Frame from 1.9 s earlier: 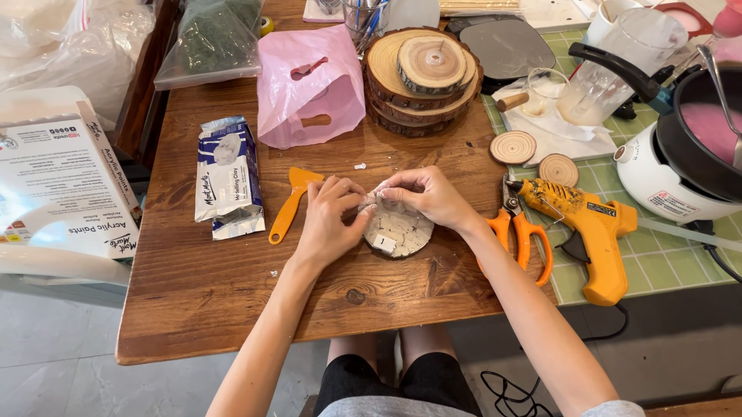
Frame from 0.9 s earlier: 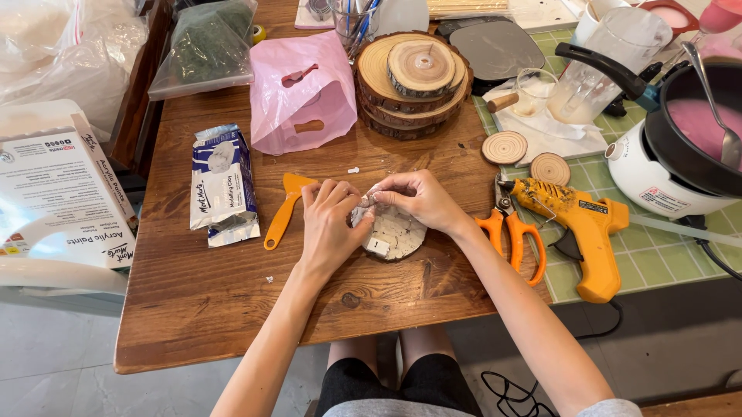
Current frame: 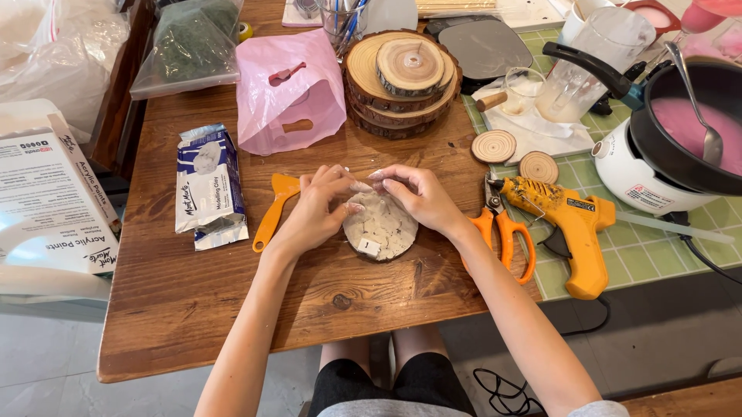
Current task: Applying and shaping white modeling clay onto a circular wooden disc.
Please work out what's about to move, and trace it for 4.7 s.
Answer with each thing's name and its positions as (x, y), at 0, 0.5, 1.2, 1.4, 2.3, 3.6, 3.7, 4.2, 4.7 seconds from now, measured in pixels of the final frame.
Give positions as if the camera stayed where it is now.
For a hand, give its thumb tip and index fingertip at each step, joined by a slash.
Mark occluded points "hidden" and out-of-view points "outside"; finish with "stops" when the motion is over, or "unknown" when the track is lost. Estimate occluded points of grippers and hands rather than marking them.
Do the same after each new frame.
left hand: (355, 210)/(366, 191) (364, 214)/(348, 201) (367, 218)/(352, 205) (364, 219)/(351, 202) (361, 219)/(351, 199) (382, 215)/(369, 201) (384, 217)/(367, 196) (377, 220)/(363, 190) (369, 217)/(362, 191)
right hand: (386, 184)/(372, 180) (388, 186)/(373, 183) (381, 211)/(379, 203) (383, 215)/(376, 201) (390, 216)/(375, 209) (390, 214)/(388, 202) (390, 215)/(387, 202) (386, 218)/(385, 200) (392, 218)/(386, 191)

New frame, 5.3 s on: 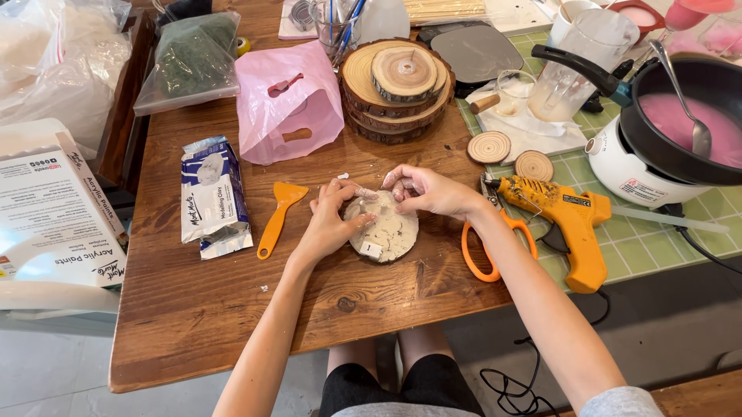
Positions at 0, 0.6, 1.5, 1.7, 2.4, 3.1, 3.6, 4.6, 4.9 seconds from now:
left hand: (375, 220)/(365, 195) (378, 221)/(373, 196) (381, 220)/(363, 184) (375, 222)/(358, 181) (376, 216)/(358, 180) (361, 215)/(365, 171) (343, 216)/(356, 168) (358, 217)/(361, 199) (362, 215)/(353, 197)
right hand: (395, 213)/(385, 189) (396, 208)/(389, 183) (388, 224)/(380, 184) (392, 216)/(381, 182) (392, 210)/(382, 182) (384, 206)/(380, 181) (387, 216)/(380, 202) (380, 222)/(379, 210) (377, 223)/(376, 205)

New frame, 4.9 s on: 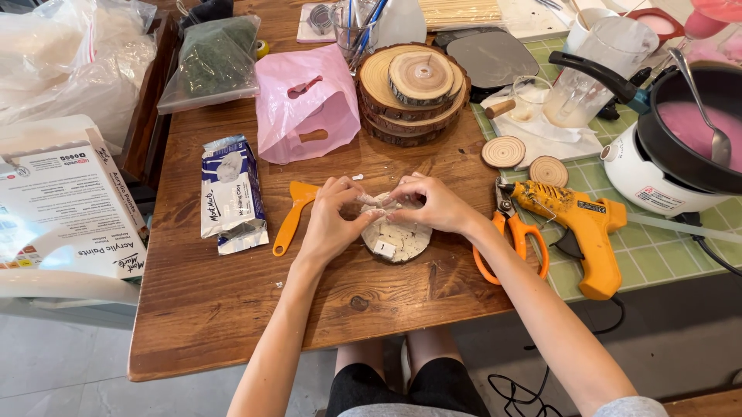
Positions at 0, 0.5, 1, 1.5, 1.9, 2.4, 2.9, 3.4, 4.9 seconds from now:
right hand: (389, 224)/(387, 207) (384, 217)/(383, 204) (388, 216)/(384, 205) (385, 214)/(382, 209) (383, 211)/(382, 206) (398, 210)/(393, 203) (399, 217)/(393, 210) (400, 214)/(396, 211) (402, 220)/(397, 198)

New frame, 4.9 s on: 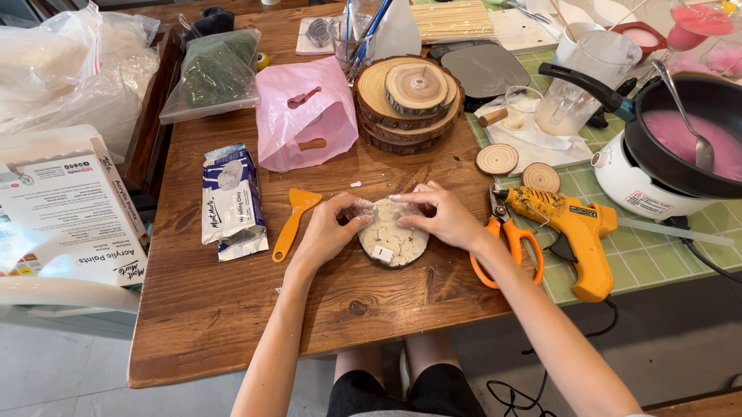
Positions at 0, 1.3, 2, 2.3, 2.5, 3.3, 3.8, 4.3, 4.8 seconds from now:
left hand: (368, 220)/(366, 207) (367, 227)/(368, 214) (348, 235)/(359, 230) (351, 233)/(361, 228) (349, 233)/(360, 231) (344, 239)/(354, 221) (357, 226)/(378, 183) (333, 194)/(338, 164) (349, 218)/(354, 189)
right hand: (399, 225)/(394, 204) (422, 243)/(423, 215) (426, 242)/(421, 219) (426, 241)/(421, 219) (427, 240)/(421, 218) (429, 242)/(422, 219) (425, 279)/(417, 258) (419, 223)/(416, 207) (432, 212)/(425, 188)

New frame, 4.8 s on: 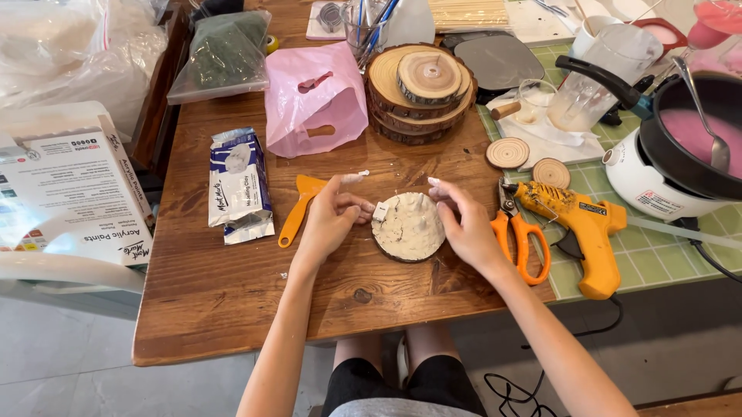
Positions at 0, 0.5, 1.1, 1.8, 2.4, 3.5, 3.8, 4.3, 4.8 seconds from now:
wooden disc covered with white clay: (408, 227) (412, 233) (412, 231) (410, 231) (411, 230) (402, 206) (398, 201) stops
left hand: (355, 209)/(360, 180) (382, 209)/(365, 185) (390, 217)/(373, 174) (387, 215)/(375, 177) (384, 214)/(377, 178) (388, 180)/(382, 150) (380, 174)/(378, 148) stops
right hand: (439, 206)/(432, 181) (440, 220)/(448, 169) (442, 221)/(457, 170) (440, 219)/(449, 173) (439, 220)/(447, 173) (437, 136)/(414, 129) (422, 149)/(393, 157) (428, 147)/(395, 161) (430, 150)/(398, 164)

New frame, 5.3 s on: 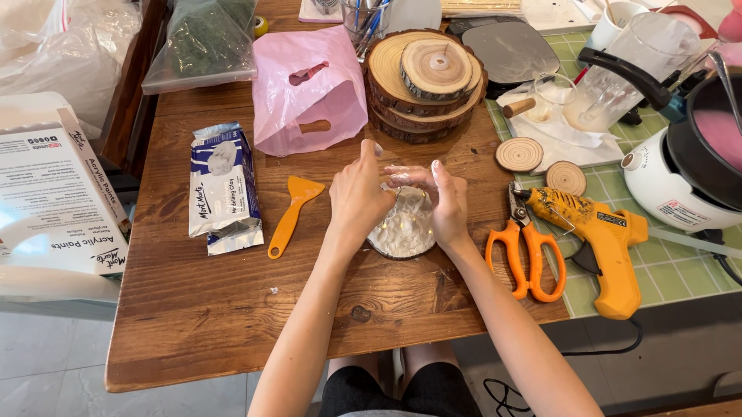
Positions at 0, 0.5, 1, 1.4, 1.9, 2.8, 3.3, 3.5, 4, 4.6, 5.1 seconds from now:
left hand: (381, 189)/(372, 154) (381, 197)/(372, 151) (366, 169)/(354, 150) (392, 172)/(398, 163) (405, 200)/(414, 195) (414, 188)/(415, 180) (414, 194)/(417, 186) (413, 195)/(417, 183) (408, 198)/(417, 180) (407, 197)/(417, 183) (404, 195)/(417, 187)
right hand: (441, 165)/(404, 177) (444, 162)/(412, 164) (424, 209)/(425, 194) (422, 211)/(422, 201) (424, 208)/(428, 198) (426, 203)/(426, 192) (422, 205)/(423, 195) (422, 206)/(424, 192) (424, 207)/(425, 192) (422, 210)/(427, 196) (424, 209)/(427, 200)

